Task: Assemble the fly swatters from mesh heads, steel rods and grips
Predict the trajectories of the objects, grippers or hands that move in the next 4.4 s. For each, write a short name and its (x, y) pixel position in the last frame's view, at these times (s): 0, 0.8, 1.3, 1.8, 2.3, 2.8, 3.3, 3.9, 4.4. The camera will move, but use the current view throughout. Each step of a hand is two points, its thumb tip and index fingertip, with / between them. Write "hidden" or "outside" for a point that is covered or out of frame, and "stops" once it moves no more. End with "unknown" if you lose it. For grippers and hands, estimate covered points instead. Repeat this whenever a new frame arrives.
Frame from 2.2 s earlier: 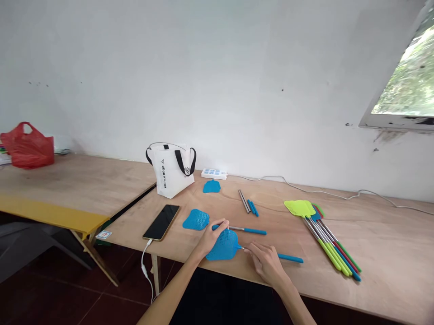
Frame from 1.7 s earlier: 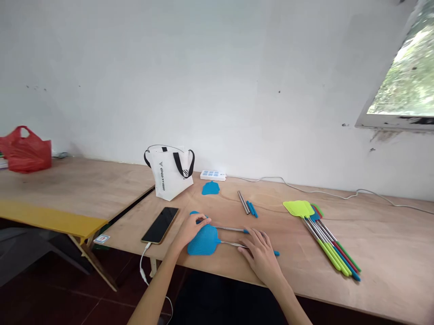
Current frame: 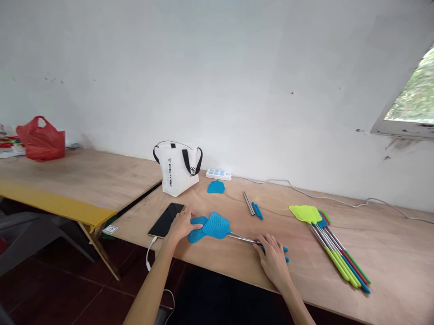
blue mesh swatter head: (197, 228) (193, 200) (217, 209) (225, 214) (223, 214) (224, 224) (222, 236) (226, 238) (216, 213)
steel rod with blue grip: (256, 242) (258, 241) (265, 236) (268, 238) (267, 239) (266, 246) (267, 252) (272, 254) (258, 243)
left hand: (200, 225)/(194, 216) (195, 202)/(191, 200) (219, 205)/(216, 204) (223, 209)/(223, 210) (225, 211)/(221, 215) (228, 221)/(225, 223) (230, 216)/(228, 226) (232, 218)/(232, 227) (217, 209)/(215, 210)
right hand: (257, 243)/(254, 245) (259, 241)/(254, 239) (265, 242)/(257, 232) (261, 241)/(256, 230) (259, 242)/(254, 231) (253, 243)/(253, 240) (251, 248)/(247, 250) (254, 248)/(248, 252) (254, 243)/(252, 240)

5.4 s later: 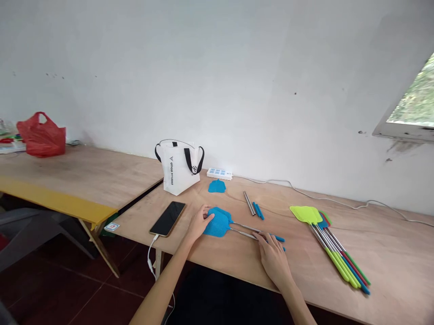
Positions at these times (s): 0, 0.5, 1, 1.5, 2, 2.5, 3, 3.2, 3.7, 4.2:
left hand: (215, 214)/(213, 208) (215, 217)/(215, 215) (219, 222)/(220, 215) (215, 217)/(215, 210) stops
right hand: (266, 247)/(253, 235) (264, 244)/(257, 237) (265, 244)/(262, 239) (269, 242)/(270, 227) (268, 243)/(266, 230) stops

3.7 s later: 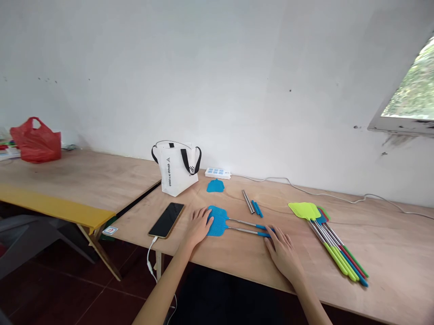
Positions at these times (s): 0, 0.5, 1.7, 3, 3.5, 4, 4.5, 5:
blue fly swatter with telescopic handle: (238, 229) (238, 229) (239, 231) (243, 240) (258, 235) (255, 235) (247, 231) (245, 224)
left hand: (212, 217)/(212, 210) (212, 217)/(213, 210) (234, 232)/(234, 232) (241, 238)/(233, 242) (239, 232)/(230, 237) (233, 231)/(217, 234) (223, 225)/(211, 228) (221, 214)/(217, 223)
right hand: (268, 240)/(265, 228) (267, 240)/(264, 228) (264, 240)/(260, 234) (255, 242)/(253, 247) (303, 243)/(302, 245) (317, 231)/(316, 240) (284, 240)/(284, 245) (281, 238)/(280, 241)

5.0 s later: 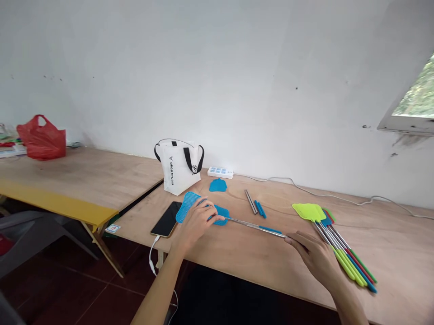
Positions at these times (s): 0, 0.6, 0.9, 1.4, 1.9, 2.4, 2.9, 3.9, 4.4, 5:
blue fly swatter with telescopic handle: (250, 226) (249, 238) (246, 239) (246, 237) (255, 226) (256, 226) (250, 224) (248, 229) (249, 239) (246, 240)
left hand: (224, 214)/(219, 223) (248, 233)/(241, 240) (244, 233)/(234, 239) (240, 233)/(234, 238) (217, 218)/(211, 224) (219, 215)/(214, 219) (216, 213)/(209, 219) (228, 220)/(220, 226) (248, 237)/(237, 243) (246, 239)/(237, 244)
right hand: (286, 240)/(284, 242) (263, 243)/(260, 245) (256, 244)/(253, 248) (265, 241)/(260, 244) (310, 241)/(302, 239) (311, 244)/(304, 241) (303, 240)/(300, 240) (283, 240)/(279, 239) (263, 243)/(259, 243) (257, 243)/(255, 249)

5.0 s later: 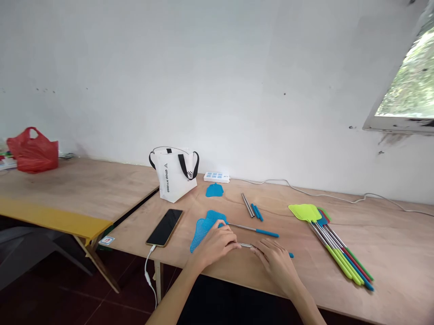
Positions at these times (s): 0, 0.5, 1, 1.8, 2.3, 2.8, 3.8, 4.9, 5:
blue fly swatter with telescopic handle: (243, 246) (242, 243) (252, 236) (246, 229) (240, 236) (245, 246) (244, 242) stops
blue mesh swatter head: (216, 218) (216, 218) (216, 218) (216, 218) (216, 218) (216, 218) (216, 218) (226, 205) (224, 207)
steel rod with blue grip: (255, 230) (255, 230) (255, 230) (255, 230) (255, 230) (255, 230) (255, 236) (265, 229) (265, 229)
left hand: (243, 244)/(234, 249) (237, 242)/(229, 247) (213, 226)/(208, 233) (209, 217)/(206, 224) (233, 231)/(229, 239) (244, 243)/(239, 250) (243, 243)/(239, 244) (237, 237)/(239, 237) (238, 236)/(239, 235)
right hand: (254, 247)/(253, 254) (262, 246)/(259, 251) (318, 246)/(310, 244) (310, 245)/(305, 242) (274, 244)/(270, 245) (255, 248)/(253, 252) (256, 244)/(257, 242) (274, 235)/(272, 235) (273, 235)/(271, 235)

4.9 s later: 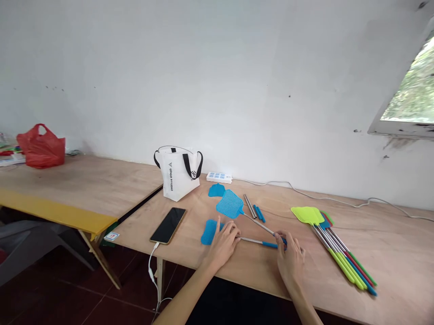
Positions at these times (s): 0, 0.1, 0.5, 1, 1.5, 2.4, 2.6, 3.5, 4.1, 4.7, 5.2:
blue mesh swatter head: (230, 205) (228, 207) (215, 221) (214, 227) (213, 227) (192, 202) (193, 209) (215, 225) (197, 216) (212, 227) (219, 216)
steel rod with blue grip: (268, 230) (267, 230) (262, 237) (260, 241) (259, 242) (267, 229) (268, 231) (259, 245) (275, 234) (260, 243) (260, 246)
left hand: (240, 237)/(241, 237) (241, 236)/(241, 235) (239, 230)/(238, 231) (244, 238)/(242, 241) (245, 237)/(241, 243) (217, 213)/(217, 213) (219, 216)/(217, 220) (246, 241)/(241, 244) (226, 223)/(222, 229) (242, 239)/(237, 243) (243, 235)/(244, 238)
right hand: (277, 236)/(275, 237) (276, 236)/(273, 236) (269, 238)/(265, 240) (259, 244)/(256, 245) (262, 244)/(256, 241) (291, 239)/(287, 238) (293, 240)/(289, 239) (260, 246)/(256, 244) (302, 240)/(299, 239) (262, 242)/(256, 246) (265, 249)/(263, 251)

